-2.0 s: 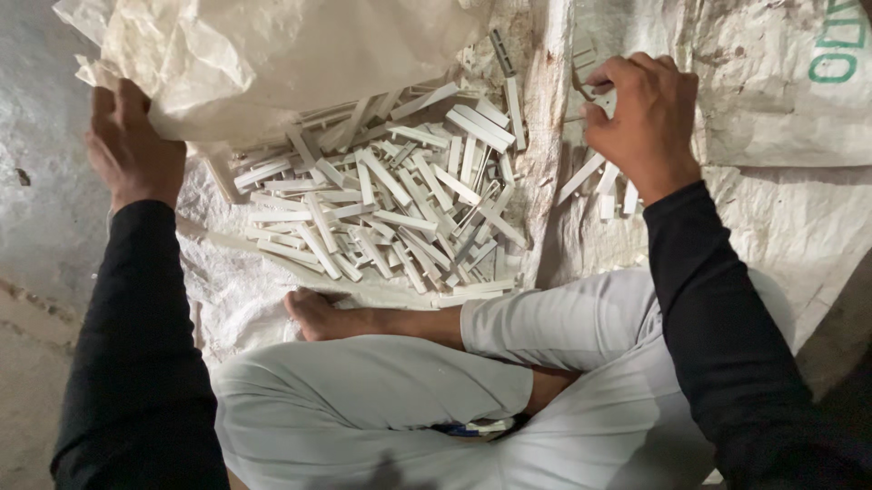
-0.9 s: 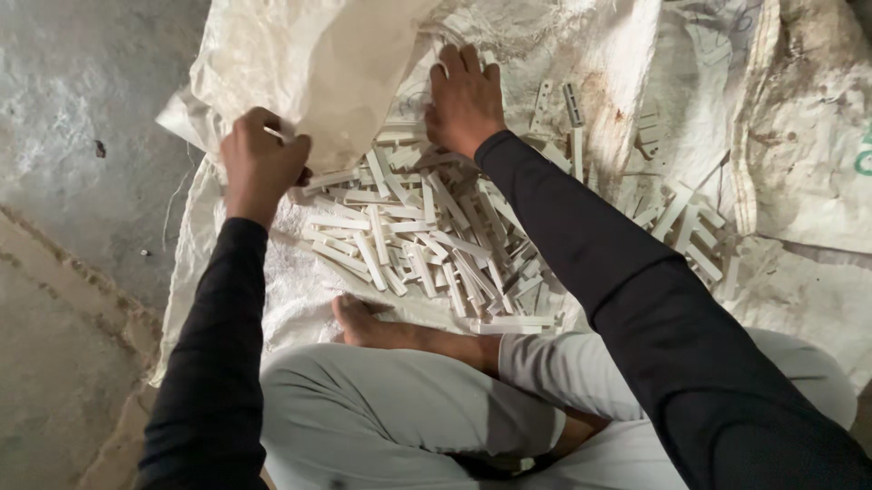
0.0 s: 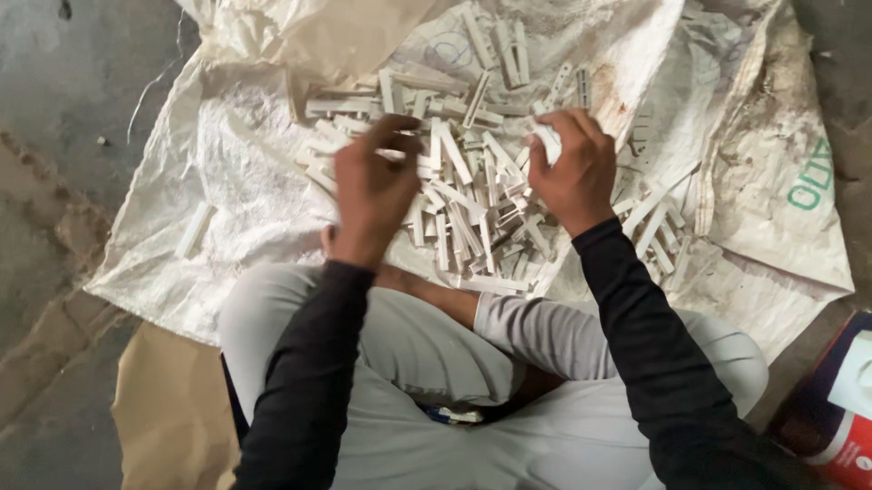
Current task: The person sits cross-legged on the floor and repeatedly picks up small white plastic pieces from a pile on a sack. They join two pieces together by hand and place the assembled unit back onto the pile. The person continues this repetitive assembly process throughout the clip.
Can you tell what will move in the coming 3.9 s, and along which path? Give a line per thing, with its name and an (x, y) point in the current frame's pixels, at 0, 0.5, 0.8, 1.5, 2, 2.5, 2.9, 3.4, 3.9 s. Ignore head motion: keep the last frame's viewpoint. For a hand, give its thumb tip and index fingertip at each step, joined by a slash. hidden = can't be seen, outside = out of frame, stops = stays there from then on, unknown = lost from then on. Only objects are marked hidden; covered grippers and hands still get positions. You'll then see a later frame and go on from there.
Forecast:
white plastic clip: (545, 140) (474, 109) (487, 129) (398, 101) (379, 92) (378, 104) (377, 112) (299, 141) hidden
white plastic strip: hidden hidden hidden hidden hidden (525, 180) (552, 174) (536, 189) (536, 184)
left hand: (417, 140)/(416, 115) (411, 98)/(410, 88) (478, 134)/(451, 105) (388, 58)/(408, 63) (364, 54)/(403, 41) (368, 64)/(388, 83) (362, 70)/(375, 92) (261, 107)/(275, 138) (140, 258)/(131, 241)
right hand: (533, 139)/(538, 127) (490, 108)/(491, 104) (488, 147)/(492, 139) (452, 129)/(438, 109) (424, 140)/(411, 117) (531, 202)/(532, 166) (546, 186)/(571, 133) (540, 175)/(554, 160) (538, 186)/(550, 177)

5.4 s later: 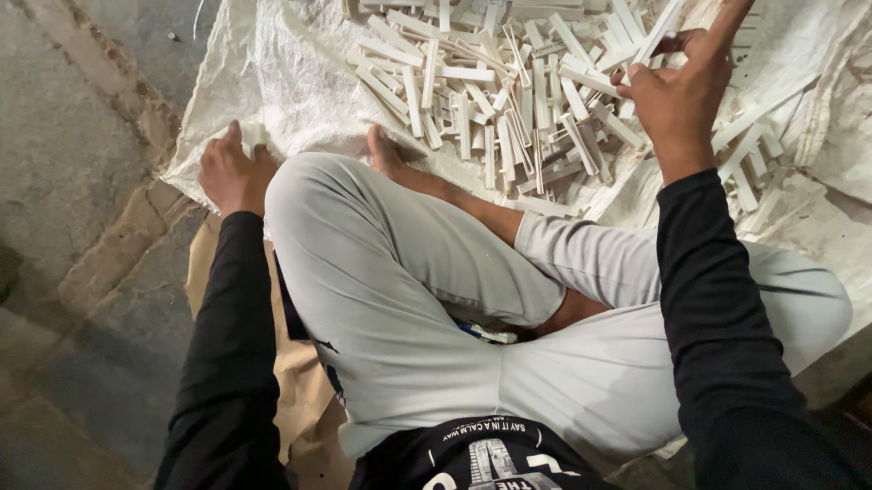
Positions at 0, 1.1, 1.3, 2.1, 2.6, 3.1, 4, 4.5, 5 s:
white plastic strip: (654, 38) (633, 69) (631, 69) (620, 40) (615, 40) (618, 38) (559, 80) (558, 83) (572, 71)
white plastic strip: hidden hidden hidden (535, 60) (543, 69) (548, 70) (548, 81) (547, 87) (567, 73)
left hand: (261, 150)/(233, 122) (424, 85)/(404, 78) (432, 70)/(413, 65) (556, 23)/(564, 11) (539, 26)/(572, 35) (547, 25)/(574, 40) (543, 34)/(568, 42) (548, 47)/(569, 55) (574, 57)/(580, 80)
right hand: (651, 80)/(742, 7) (647, 49)/(654, 31) (642, 43)/(646, 16) (650, 28)/(664, 11) (648, 29)/(658, 17) (652, 26)/(661, 18) (577, 66)/(583, 52) (574, 69)/(584, 62) (579, 57)/(588, 57)

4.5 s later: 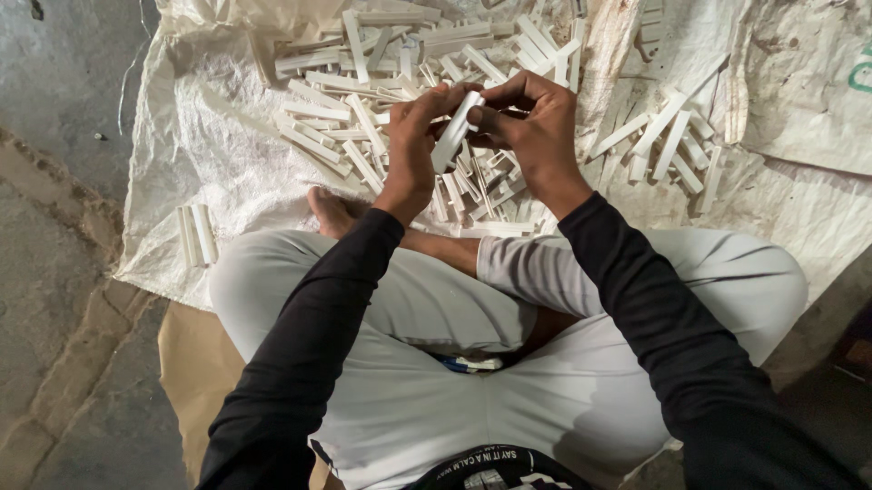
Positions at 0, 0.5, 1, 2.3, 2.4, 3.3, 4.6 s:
white plastic strip: (462, 128) (472, 113) (438, 102) (453, 119) (434, 111) (179, 231) (204, 232)
white plastic strip: (454, 132) (468, 116) (433, 103) (450, 119) (432, 111) (179, 231) (204, 232)
left hand: (441, 97)/(469, 96) (469, 102)/(484, 120) (432, 89)/(447, 65) (456, 96)/(465, 105) (439, 87)/(449, 90) (181, 227)/(163, 223) (419, 65)/(433, 64)
right hand: (473, 112)/(482, 103) (475, 100)/(486, 96) (446, 149)/(449, 98) (450, 161)/(457, 144) (451, 152)/(453, 131) (558, 137)/(556, 121) (474, 119)/(485, 94)

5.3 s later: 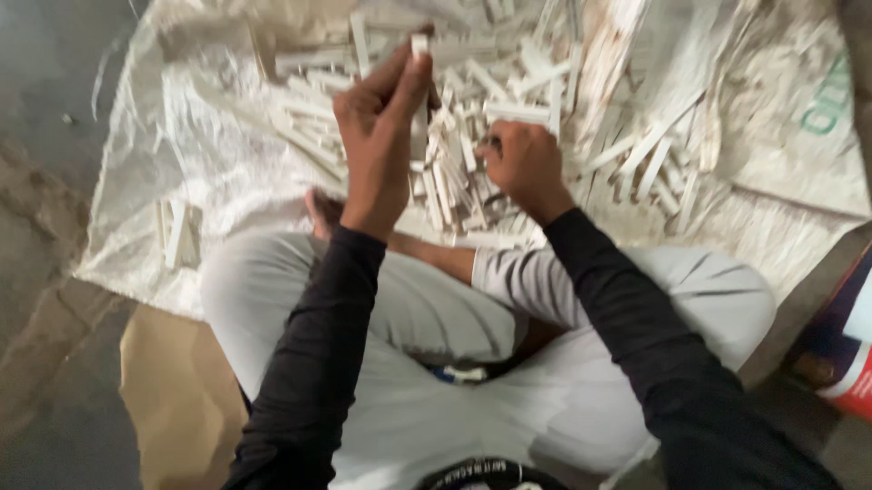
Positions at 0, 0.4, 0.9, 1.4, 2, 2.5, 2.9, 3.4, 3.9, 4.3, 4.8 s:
white plastic strip: (420, 98) (426, 100) (448, 98) (472, 118) (480, 110) (490, 96) (484, 98) (482, 90) (470, 89) (466, 88) (440, 96)
white plastic strip: hidden (491, 134) (538, 63) (539, 62) (546, 60) (541, 60) (527, 61) (491, 79) (474, 88) (469, 86) (443, 95)
left hand: (423, 62)/(442, 70) (431, 63)/(441, 31) (455, 74)/(463, 45) (463, 85)/(491, 70) (474, 90)/(489, 63) (476, 94)/(492, 66) (472, 88)/(490, 62) (461, 91)/(469, 86) (464, 98)/(466, 64) (460, 102)/(465, 68) (435, 75)/(435, 45)
right hand: (479, 150)/(491, 147) (492, 148)/(496, 120) (531, 90)/(576, 11) (535, 75)/(570, 14) (539, 69)/(580, 26) (526, 78)/(566, 34) (509, 82)/(544, 34) (477, 106)/(492, 77) (483, 124)/(483, 77) (478, 121)/(478, 74) (468, 131)/(464, 95)

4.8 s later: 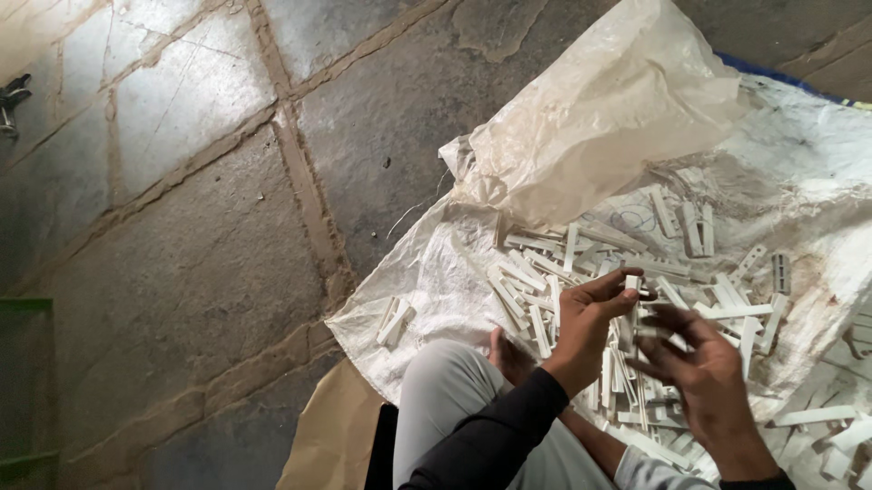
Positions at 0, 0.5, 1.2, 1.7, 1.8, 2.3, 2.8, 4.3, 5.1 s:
white plastic strip: (634, 306) (630, 306) (655, 304) (645, 310) (648, 309) (411, 301) (378, 312) hidden hidden
white plastic strip: (636, 306) (633, 307) (656, 305) (646, 310) (649, 310) (411, 301) (378, 312) hidden hidden
white plastic strip: hidden hidden hidden hidden hidden hidden (661, 354) (735, 323) (699, 312)
left hand: (635, 291)/(640, 271) (622, 288)/(632, 266) (663, 299)/(667, 276) (644, 286)/(655, 281) (646, 278)/(658, 276) (429, 270)/(432, 256) (379, 315)/(376, 305) (617, 342)/(603, 326) (643, 307)/(658, 303)
right hand: (650, 341)/(653, 311) (641, 344)/(628, 343) (645, 337)/(646, 325) (641, 342)/(653, 330) (645, 337)/(653, 325) (669, 374)/(682, 370) (632, 349)/(651, 331) (739, 323)/(774, 294) (701, 314)/(734, 296)

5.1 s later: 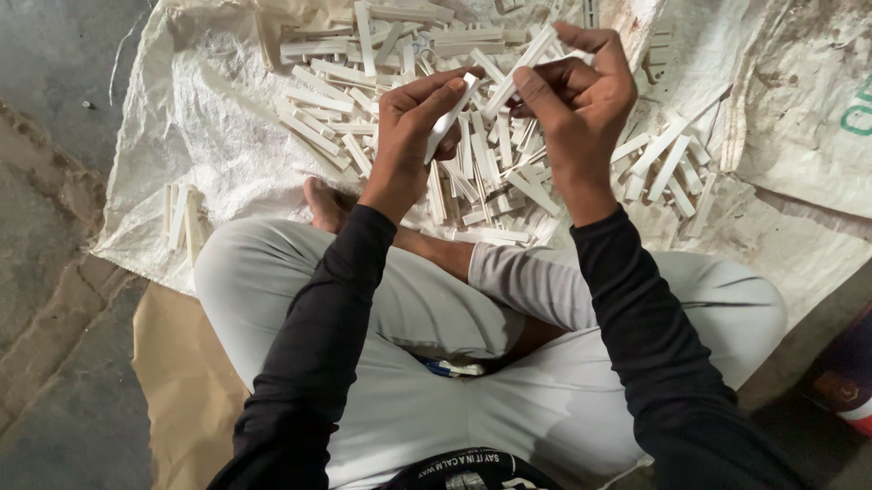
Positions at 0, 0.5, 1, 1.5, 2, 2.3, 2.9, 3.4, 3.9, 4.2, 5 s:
white plastic strip: (520, 68) (525, 70) (529, 69) (503, 88) (464, 119) (464, 120) (470, 111) (474, 120) (477, 122) (521, 98) (471, 94)
white plastic strip: (450, 117) (453, 120) (453, 124) (458, 128) (453, 127) (451, 128) (464, 116) (466, 124) (468, 130) (483, 139) (468, 96)
left hand: (460, 85)/(478, 74) (465, 90)/(479, 76) (444, 92)/(475, 88) (445, 90)/(476, 93) (415, 83)/(468, 81) (423, 87)/(470, 85) (465, 103)/(481, 111) (466, 105)/(479, 119) (474, 102)/(482, 123) (484, 98)/(487, 80) (437, 84)/(443, 52)
right hand: (523, 70)/(554, 32) (538, 67)/(569, 43) (542, 64)/(576, 42) (510, 84)/(535, 62) (468, 118)/(485, 96) (461, 126)/(478, 105) (474, 113)/(479, 88) (473, 120)/(476, 90) (474, 122)/(477, 87) (487, 112)/(498, 69) (489, 129)/(487, 107)

